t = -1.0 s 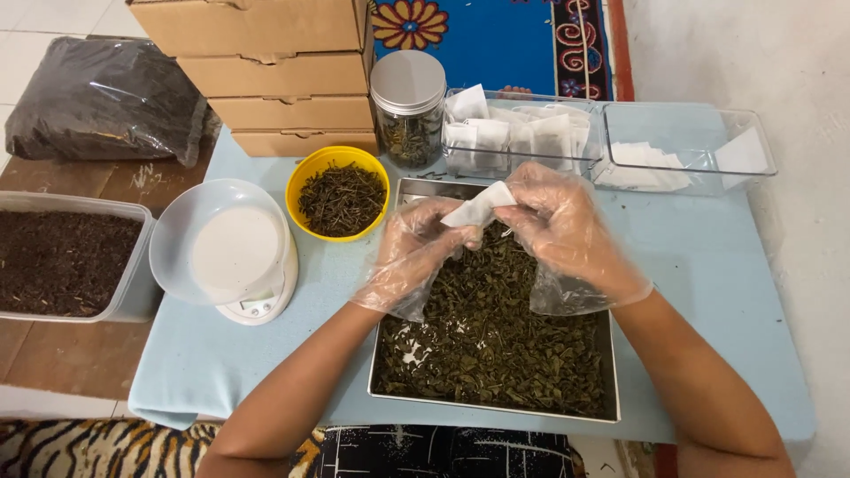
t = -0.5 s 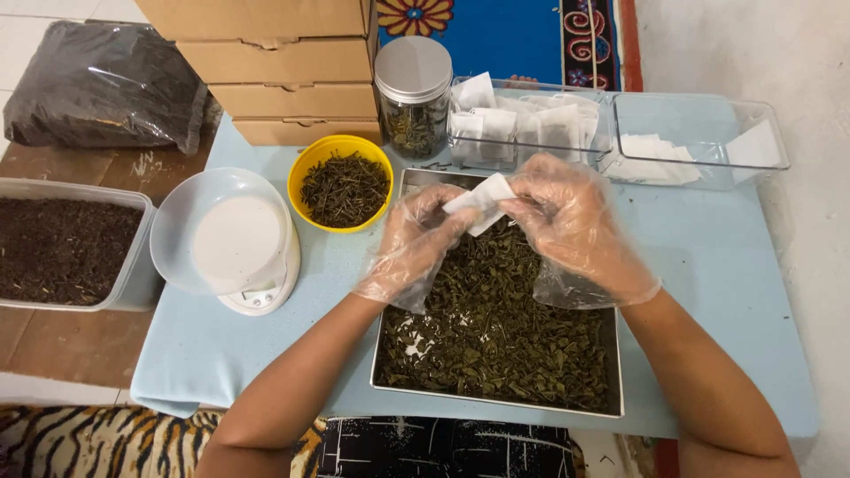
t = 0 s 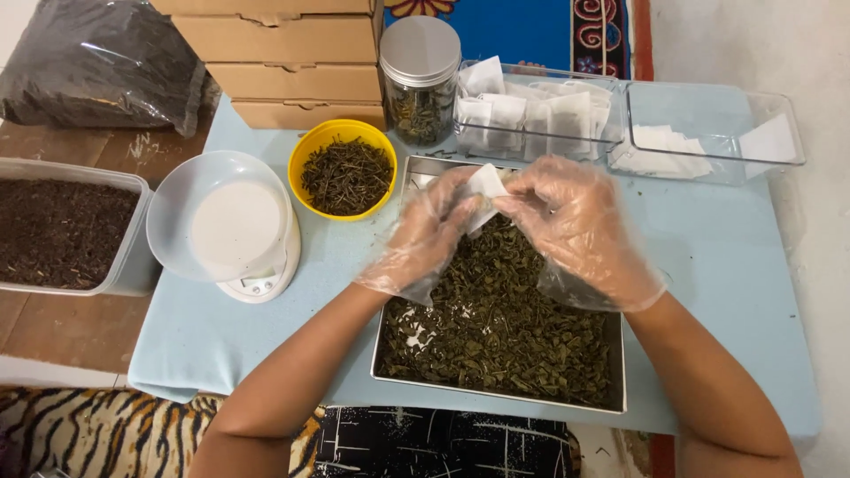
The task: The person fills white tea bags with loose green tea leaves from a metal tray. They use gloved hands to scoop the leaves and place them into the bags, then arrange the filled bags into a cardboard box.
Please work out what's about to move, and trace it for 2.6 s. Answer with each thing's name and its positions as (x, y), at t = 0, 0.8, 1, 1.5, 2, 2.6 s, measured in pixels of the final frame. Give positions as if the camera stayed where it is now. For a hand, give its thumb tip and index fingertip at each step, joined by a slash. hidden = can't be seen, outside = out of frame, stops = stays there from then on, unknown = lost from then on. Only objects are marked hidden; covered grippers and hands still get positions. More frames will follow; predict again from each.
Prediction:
white tea bag: (483, 193) (457, 174) (466, 180) (501, 224) (491, 215) (479, 203)
pinch of green tea leaves: hidden (510, 267) (512, 264) (532, 223) hidden hidden
left hand: (484, 207)/(489, 185) (458, 180)/(467, 166) (464, 189)/(474, 177) (493, 236)/(511, 202) (495, 234)/(501, 198) (490, 220)/(491, 199)
right hand: (501, 191)/(504, 194) (544, 276)/(534, 277) (535, 263)/(520, 269) (541, 228)/(540, 229) (528, 232)/(532, 219) (533, 209)/(524, 214)

